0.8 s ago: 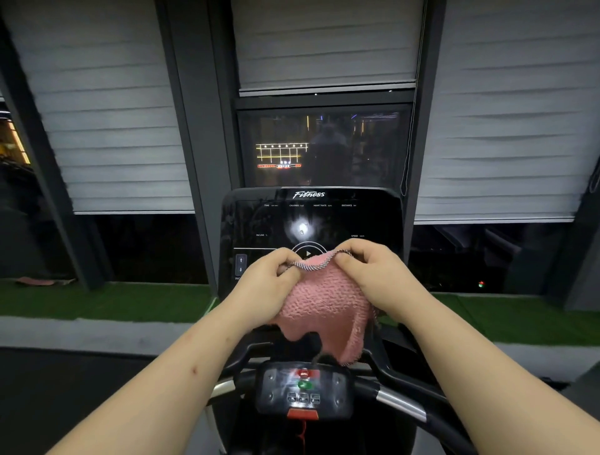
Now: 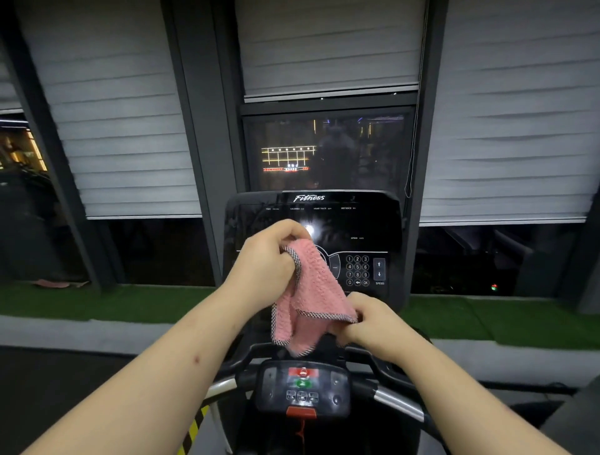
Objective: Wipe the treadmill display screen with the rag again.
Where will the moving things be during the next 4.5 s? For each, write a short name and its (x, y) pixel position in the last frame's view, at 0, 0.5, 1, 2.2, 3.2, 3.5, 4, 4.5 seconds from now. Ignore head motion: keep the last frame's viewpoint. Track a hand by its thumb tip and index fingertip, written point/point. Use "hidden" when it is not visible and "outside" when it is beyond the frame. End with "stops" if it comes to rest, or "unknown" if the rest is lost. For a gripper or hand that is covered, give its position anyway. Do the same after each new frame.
pink rag with striped trim: (310, 296) (314, 283) (319, 280) (309, 284) (253, 350) (261, 408) outside outside
left hand: (286, 254)/(313, 244) (246, 261)/(276, 253) (258, 259)/(265, 256) (293, 253)/(320, 243) (235, 315)/(240, 317) (240, 368)/(250, 367) outside outside
right hand: (333, 335)/(334, 329) (364, 272)/(362, 254) (383, 244)/(372, 243) (298, 258)/(306, 227) (285, 339)/(276, 326) (293, 392)/(271, 397) outside outside

